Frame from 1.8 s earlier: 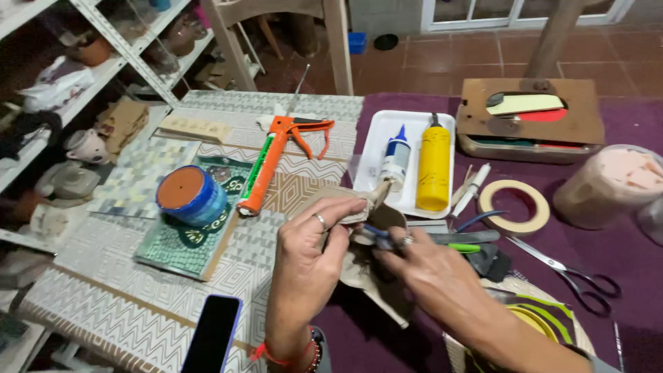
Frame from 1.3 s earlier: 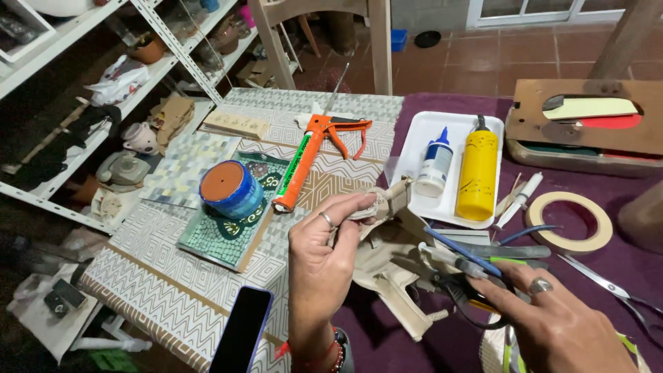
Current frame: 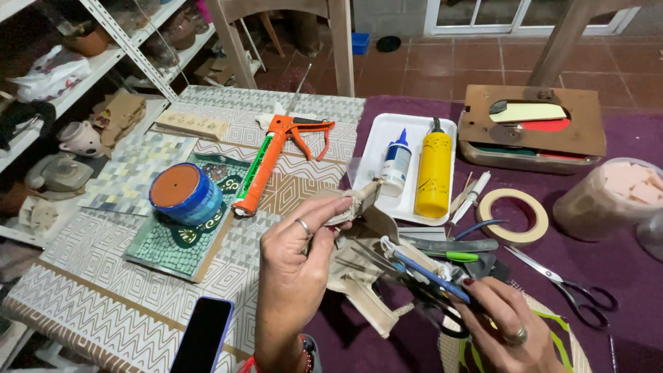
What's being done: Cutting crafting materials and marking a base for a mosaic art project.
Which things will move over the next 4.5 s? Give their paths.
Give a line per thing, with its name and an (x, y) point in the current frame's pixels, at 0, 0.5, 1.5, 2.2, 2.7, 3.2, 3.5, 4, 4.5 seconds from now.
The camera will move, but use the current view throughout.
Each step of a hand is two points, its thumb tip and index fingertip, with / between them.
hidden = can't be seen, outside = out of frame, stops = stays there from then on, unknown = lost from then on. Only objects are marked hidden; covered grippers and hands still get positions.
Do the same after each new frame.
beige canvas tool bag: (354, 254) (344, 259) (353, 250) (343, 249) (307, 230) (327, 212) (361, 211) (373, 216) (383, 224)
black scissors with a bunch of small tools: (423, 285) (429, 281) (494, 244) (454, 254) (439, 255) stops
thin blue stick tool: (430, 275) (450, 246) (513, 211) (444, 217) (442, 233) stops
yellow-handled brush: (451, 296) (449, 294) (499, 263) (485, 261) (477, 259) stops
left hand: (329, 233)/(350, 203) (319, 234)/(339, 204) (342, 234)/(362, 199) (350, 234)/(371, 198) (364, 228)/(381, 204) (373, 236)/(397, 207) (379, 240)/(403, 211) (370, 244)/(391, 215) (366, 245)/(381, 217)
right hand: (461, 309)/(461, 305) (469, 315)/(461, 275) (526, 267)/(516, 248) (489, 273)/(465, 238) (492, 251)/(475, 234) (421, 259)/(416, 261) (403, 263)/(398, 266) (327, 229)/(322, 235) (345, 256)/(347, 259)

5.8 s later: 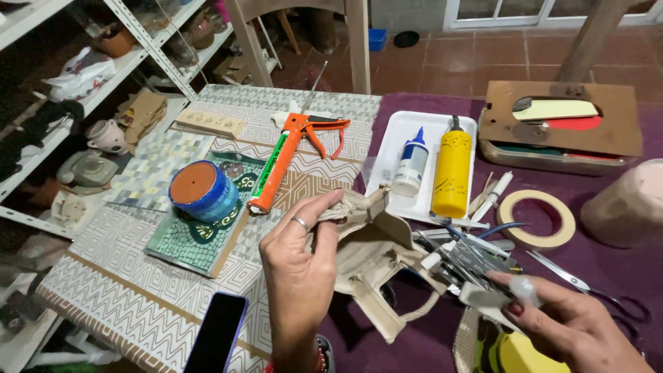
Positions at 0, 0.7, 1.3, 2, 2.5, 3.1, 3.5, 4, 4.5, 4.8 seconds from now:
beige canvas tool bag: (368, 254) (383, 253) (382, 260) (370, 249) (370, 249) (350, 234) (374, 267) (337, 258) stops
bunch of files, metal tools and glue stick: (492, 285) (514, 270) (552, 259) (547, 259) (562, 272) (550, 272) (476, 278) (423, 252) (413, 256) (423, 252)
left hand: (331, 227)/(342, 196) (344, 238)/(356, 204) (349, 260)/(359, 231) (327, 240)/(344, 209) (322, 223)/(326, 196) (321, 223)/(319, 187) (386, 254)/(403, 204) (386, 262)/(408, 206) (372, 257)/(394, 200) (373, 261)/(397, 205)
right hand: (520, 315)/(493, 287) (528, 288)/(508, 264) (569, 280)/(550, 254) (575, 287)/(553, 260) (588, 298)/(561, 269) (576, 300)/(551, 269) (507, 294)/(481, 277) (416, 268)/(411, 271) (420, 266)/(408, 259) (440, 263)/(422, 254)

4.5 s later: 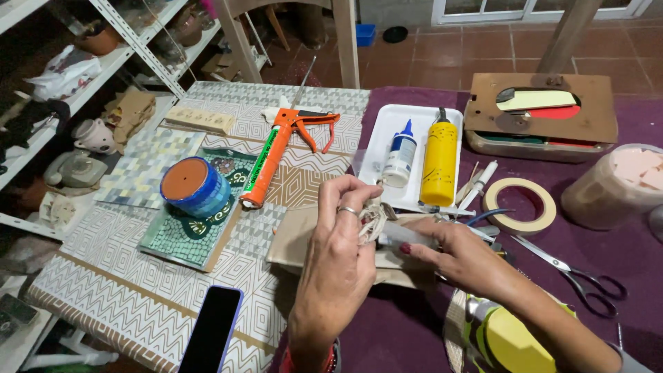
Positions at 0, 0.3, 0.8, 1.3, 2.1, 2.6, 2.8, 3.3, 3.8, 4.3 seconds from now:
beige canvas tool bag: (321, 246) (323, 246) (322, 245) (316, 245) (358, 249) (352, 253) (351, 255) (358, 262) (358, 260) (331, 247)
bunch of files, metal tools and glue stick: (402, 243) (411, 239) (411, 231) (413, 235) (477, 180) (420, 147) (436, 145) (428, 208) (387, 225) (326, 251)
left hand: (360, 244)/(379, 188) (361, 248)/(382, 193) (361, 250)/(382, 193) (367, 256)/(392, 200) (336, 244)/(344, 191) (323, 240)/(331, 189) (323, 240)/(332, 186) (334, 239)/(339, 188) (338, 240)/(351, 192) (288, 217)/(264, 181)
right hand: (409, 254)/(397, 247) (428, 249)/(411, 242) (419, 240)/(405, 235) (402, 259)/(414, 256) (444, 175)/(447, 182) (421, 159)/(437, 162) (418, 171)/(437, 170) (435, 241)/(434, 222) (402, 260)/(378, 231) (454, 259)/(454, 240)

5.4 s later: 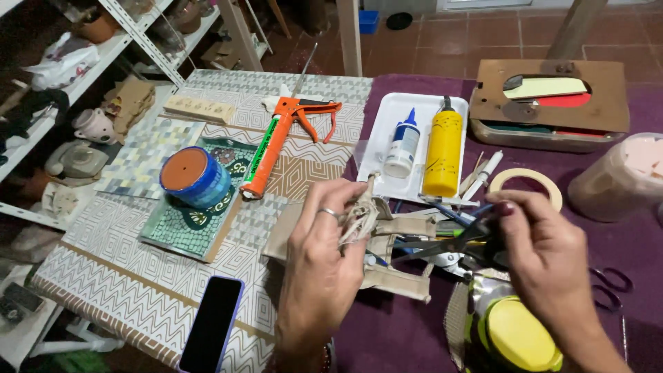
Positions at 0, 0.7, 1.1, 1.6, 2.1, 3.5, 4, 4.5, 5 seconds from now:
beige canvas tool bag: (368, 249) (363, 238) (378, 253) (370, 255) (362, 250) (366, 261) (354, 250) (363, 262) (368, 265)
black scissors with a bunch of small tools: (466, 241) (353, 241) (366, 254) (360, 252) hidden hidden hidden (348, 258) (347, 261)
thin blue stick tool: (451, 214) (451, 214) (451, 214) (451, 214) (451, 214) (400, 243) hidden hidden hidden
yellow-handled brush: (451, 240) (451, 240) (478, 242) (474, 249) hidden hidden hidden hidden hidden
left hand: (362, 236)/(365, 187) (333, 234)/(333, 185) (340, 251)/(353, 198) (345, 241)/(346, 190) (336, 248)/(344, 192) (339, 241)/(343, 192) (333, 240)/(333, 197) (310, 245)/(316, 195) (328, 246)/(337, 193)
right hand: (506, 213)/(491, 200) (498, 265)/(486, 242) (509, 262)/(498, 241) (514, 278)/(502, 252) (390, 257)/(379, 242) (453, 257)/(437, 238) (364, 260)/(350, 229) (490, 234)/(481, 220) (490, 229)/(488, 212)

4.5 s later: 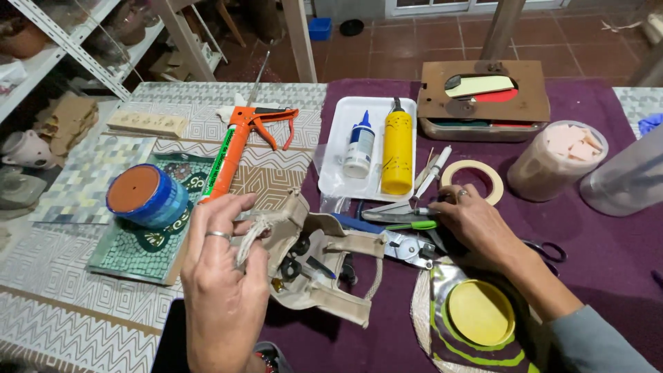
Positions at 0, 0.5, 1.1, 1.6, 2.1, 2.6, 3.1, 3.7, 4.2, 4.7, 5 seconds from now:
beige canvas tool bag: (311, 259) (316, 262) (290, 249) (315, 261) (321, 259) (323, 263) (281, 252) (292, 258) (305, 257) (303, 252) (304, 239)
green cutter and gray nail file: (416, 223) (416, 223) (416, 223) (406, 225) (399, 219) (410, 198) (367, 219) (287, 257) (296, 255) (286, 265) (279, 271)
small flat gray case: (392, 209) (392, 209) (392, 209) (392, 209) (392, 209) (392, 209) (392, 209) (382, 214) (397, 185) hidden hidden
left hand: (256, 249)/(256, 197) (275, 248)/(277, 194) (261, 244)/(257, 195) (260, 249)/(263, 197) (271, 253)/(276, 199) (279, 247)/(280, 194) (239, 245)/(234, 198) (218, 242)/(202, 197) (253, 245)/(247, 193) (261, 240)/(254, 190) (257, 239)/(251, 192)
right hand: (440, 219)/(431, 207) (439, 214)/(436, 198) (328, 273)/(309, 234) (419, 235)/(414, 207) (418, 226)/(412, 214) (458, 225)/(442, 197) (312, 271)/(290, 240) (398, 218)/(396, 206) (423, 212)/(414, 190) (319, 277)/(303, 246) (297, 274)/(288, 263)

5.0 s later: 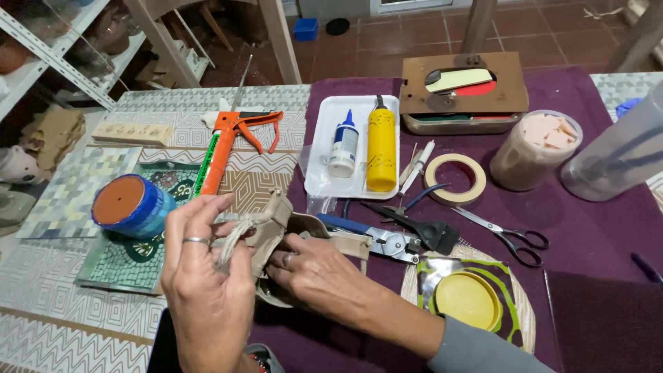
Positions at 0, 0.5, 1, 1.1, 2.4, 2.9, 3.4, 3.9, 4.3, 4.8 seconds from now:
beige canvas tool bag: (285, 243) (285, 262) (286, 262) (286, 262) (286, 262) (275, 260) (261, 277) (252, 258) (249, 264) (253, 260)
green cutter and gray nail file: (257, 277) (248, 288) (249, 283) (249, 283) hidden hidden hidden (212, 286) (210, 290) (209, 291)
black brush and small blue pliers: (430, 233) (406, 220) (415, 217) (418, 217) (394, 260) (315, 254) (260, 284) (232, 279) (230, 283) (229, 284)
blue-handled silver tile pliers: (378, 239) (378, 239) (378, 239) (378, 239) hidden hidden hidden (357, 231) (360, 232) (370, 219)
left hand: (238, 245)/(228, 199) (219, 248)/(211, 203) (212, 251)/(200, 207) (211, 251)/(198, 208) (264, 250)/(255, 196) (266, 246)/(261, 199) (216, 237)/(207, 202) (186, 234)/(169, 204) (179, 241)/(161, 209) (182, 238)/(163, 208)
right hand: (285, 278)/(277, 267) (416, 233)/(419, 208) (428, 220)/(416, 196) (430, 216)/(425, 198) (364, 256)/(369, 269) (283, 240)/(284, 235) (288, 260)/(274, 252) (404, 251)/(385, 214) (396, 254)/(392, 222) (421, 237)/(396, 201)

